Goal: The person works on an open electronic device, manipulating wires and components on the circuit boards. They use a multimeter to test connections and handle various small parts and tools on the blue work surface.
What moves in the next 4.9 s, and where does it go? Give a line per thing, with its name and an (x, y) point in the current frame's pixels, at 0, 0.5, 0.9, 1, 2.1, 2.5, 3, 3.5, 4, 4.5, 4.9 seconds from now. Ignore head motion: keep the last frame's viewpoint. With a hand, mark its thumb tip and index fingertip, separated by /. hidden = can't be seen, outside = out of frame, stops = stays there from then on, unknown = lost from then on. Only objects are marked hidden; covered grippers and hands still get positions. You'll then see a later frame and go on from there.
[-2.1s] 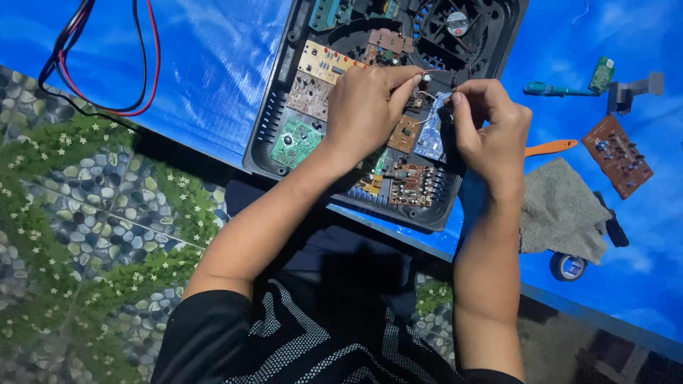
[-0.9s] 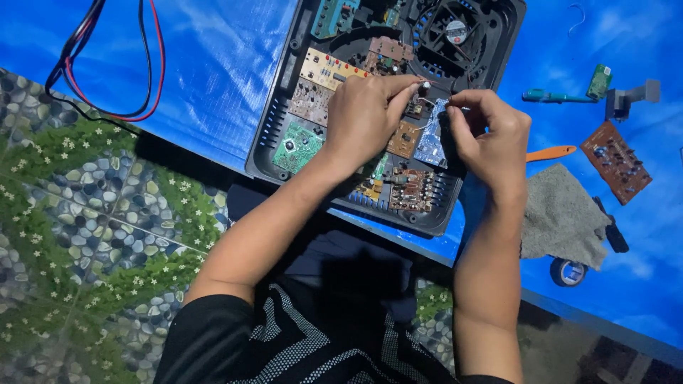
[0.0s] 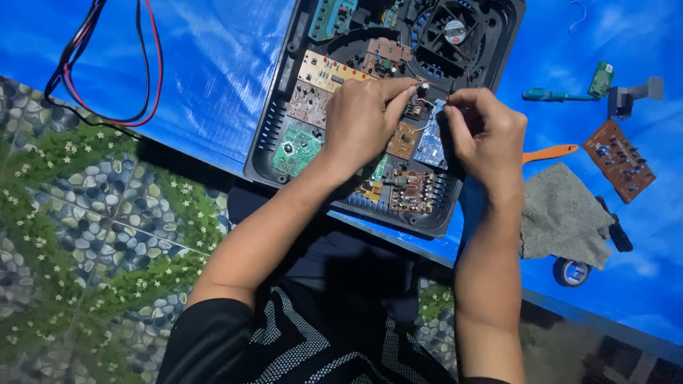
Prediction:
thin red wire: (432, 94) (432, 94) (430, 96) (431, 97) (433, 95) (449, 93) (440, 95) (428, 97) (411, 92) stops
left hand: (407, 89)/(413, 86) (406, 92)/(412, 90) (406, 92)/(410, 82) (407, 92)/(410, 82) (413, 104)/(420, 106) (396, 104)/(404, 97) (407, 116)/(404, 95) (403, 103)/(408, 92) (399, 97)/(404, 85) (287, 35)/(273, 49) (287, 62)/(280, 39)
right hand: (453, 106)/(452, 101) (451, 109)/(450, 105) (450, 112)/(450, 104) (450, 112)/(451, 103) (449, 97)/(451, 94) (467, 96)/(467, 93) (460, 97)/(460, 93) (447, 100)/(452, 96) (420, 99)/(425, 93) (421, 92)/(424, 88) (420, 91)/(422, 89)

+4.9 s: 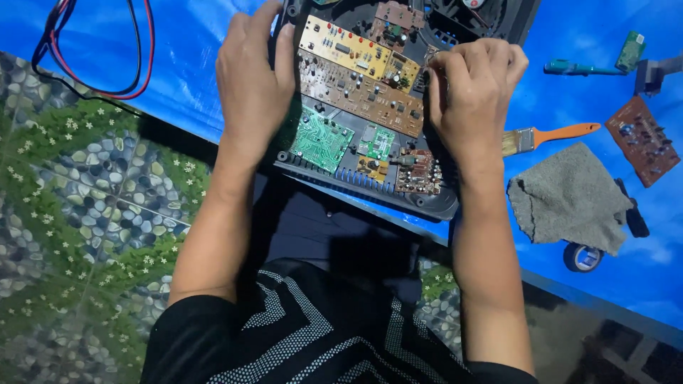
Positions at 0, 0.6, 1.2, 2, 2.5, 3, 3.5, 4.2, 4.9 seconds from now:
thin red wire: (429, 66) (431, 66) (434, 67) (438, 65) (426, 65) (420, 67) (414, 68) (412, 72) (417, 74)
left hand: (286, 30)/(279, 2) (281, 42)/(277, 28) (283, 43)/(275, 27) (285, 44)/(276, 31) (286, 47)/(276, 33) (286, 47)/(274, 34) (284, 48)/(274, 41) (285, 50)/(272, 39) (292, 54)/(276, 35)
right hand: (434, 68)/(437, 65) (433, 60)/(435, 59) (441, 65)/(444, 62) (443, 67)/(448, 66) (430, 69)/(432, 61) (426, 71)/(427, 60) (420, 73)/(422, 62) (417, 79)/(419, 65) (419, 76)/(420, 70)

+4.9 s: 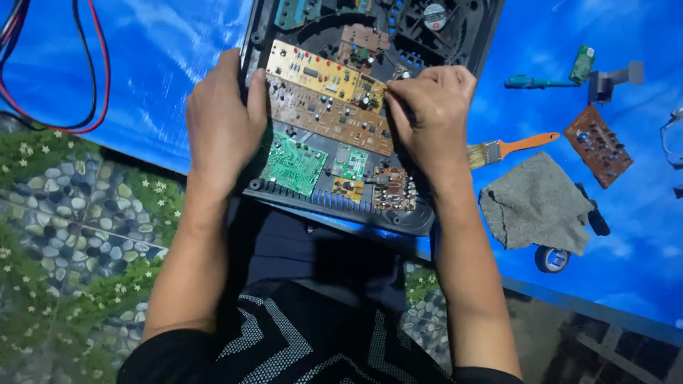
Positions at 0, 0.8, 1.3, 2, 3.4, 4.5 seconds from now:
thin red wire: (385, 91) (382, 94) (379, 97) (379, 98) (377, 99) (371, 102)
left hand: (256, 76)/(238, 58) (253, 80)/(236, 65) (254, 80)/(236, 67) (350, 120)/(338, 81) (364, 130)/(348, 106) (367, 133)/(348, 108)
right hand: (388, 92)/(388, 87) (384, 92)/(389, 91) (382, 95)/(388, 95) (384, 96)/(391, 95) (382, 97)/(387, 94) (373, 99)/(376, 97)

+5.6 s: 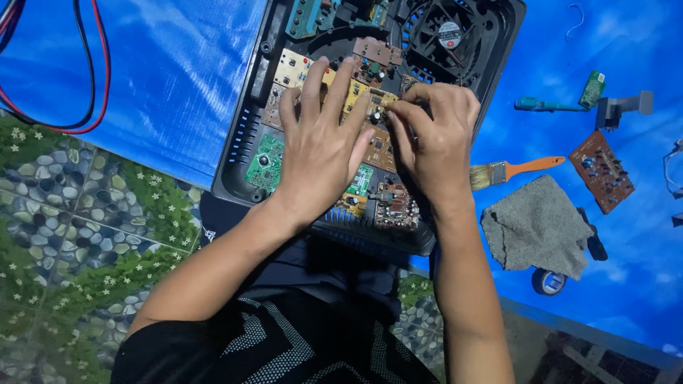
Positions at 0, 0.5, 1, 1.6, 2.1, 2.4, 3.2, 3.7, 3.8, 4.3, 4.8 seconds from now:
short thin white wire: (578, 20) (578, 20) (578, 20) (578, 20) (578, 20) (578, 20) (578, 20) (588, 20) (579, 23) (524, 43) (437, 74)
thin red wire: (387, 108) (431, 92) (431, 92) (431, 92) (431, 92) (431, 92) hidden hidden hidden hidden hidden
left hand: (371, 129)/(360, 99) (376, 130)/(370, 96) (320, 97)/(294, 45) (224, 116)/(210, 83) (233, 115)/(225, 92) (232, 115)/(231, 97) (244, 116)/(244, 107) (239, 118)/(233, 93) (243, 117)/(231, 87) (218, 158)/(222, 135) (260, 171)/(265, 158)
right hand: (390, 112)/(396, 106) (430, 115)/(431, 71) (491, 106)/(500, 67) (464, 140)/(473, 119) (441, 153)/(451, 126) (538, 108)/(545, 96) (583, 37)/(610, 26) (589, 35)/(604, 21) (598, 32)/(603, 29) (577, 35)/(573, 35) (461, 76)/(453, 51)

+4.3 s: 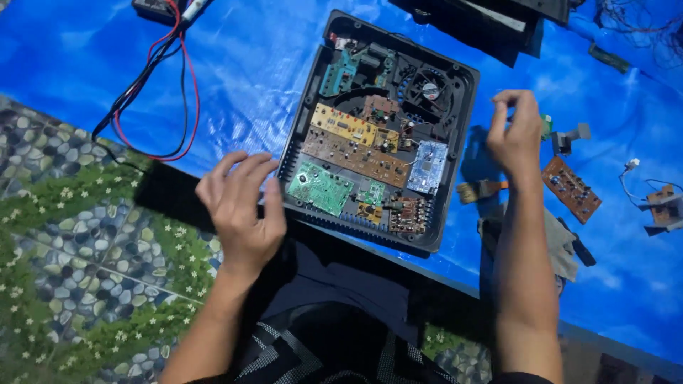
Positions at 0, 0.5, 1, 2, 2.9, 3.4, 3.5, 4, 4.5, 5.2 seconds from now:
short thin white wire: (467, 109) (413, 124) (400, 115) (387, 122) (353, 234) (380, 239) (382, 244) (363, 261) (381, 281) (416, 314)
left hand: (278, 175)/(281, 161) (303, 184)/(306, 177) (248, 179)/(260, 172) (238, 181)/(251, 177) (338, 227)/(330, 202) (373, 248)/(377, 238) (372, 250)/(379, 244) (362, 252)/(367, 242) (381, 281)/(387, 271) (405, 301)/(418, 291)
right hand: (499, 102)/(496, 102) (428, 125)/(420, 111) (402, 138)/(391, 129) (382, 144)/(384, 135) (359, 235)/(347, 224) (374, 249)/(367, 245) (377, 253)/(369, 248) (371, 279)/(368, 270) (376, 290)/(376, 288) (412, 304)/(415, 292)

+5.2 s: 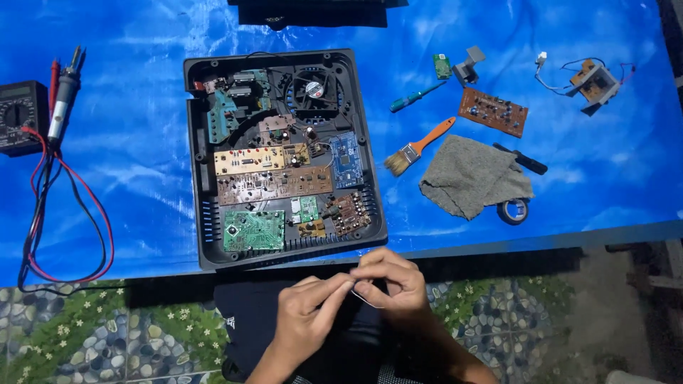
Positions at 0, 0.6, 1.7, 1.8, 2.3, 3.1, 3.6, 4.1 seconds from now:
short thin white wire: (363, 298) (347, 313) (329, 297) (333, 302) (354, 277) (317, 273) (329, 278) (330, 276)
left hand: (345, 291)/(351, 276) (344, 302)/(355, 288) (322, 289)/(328, 278) (327, 295)/(335, 282) (333, 298)/(343, 290) (319, 279)/(308, 283) (309, 277)/(305, 292) (306, 275)/(309, 302)
right hand: (357, 290)/(353, 278) (359, 294)/(358, 293) (347, 292)/(340, 283) (345, 287)/(340, 273) (370, 263)/(369, 263) (329, 288)/(321, 279) (331, 287)/(326, 278) (351, 275)/(347, 267)

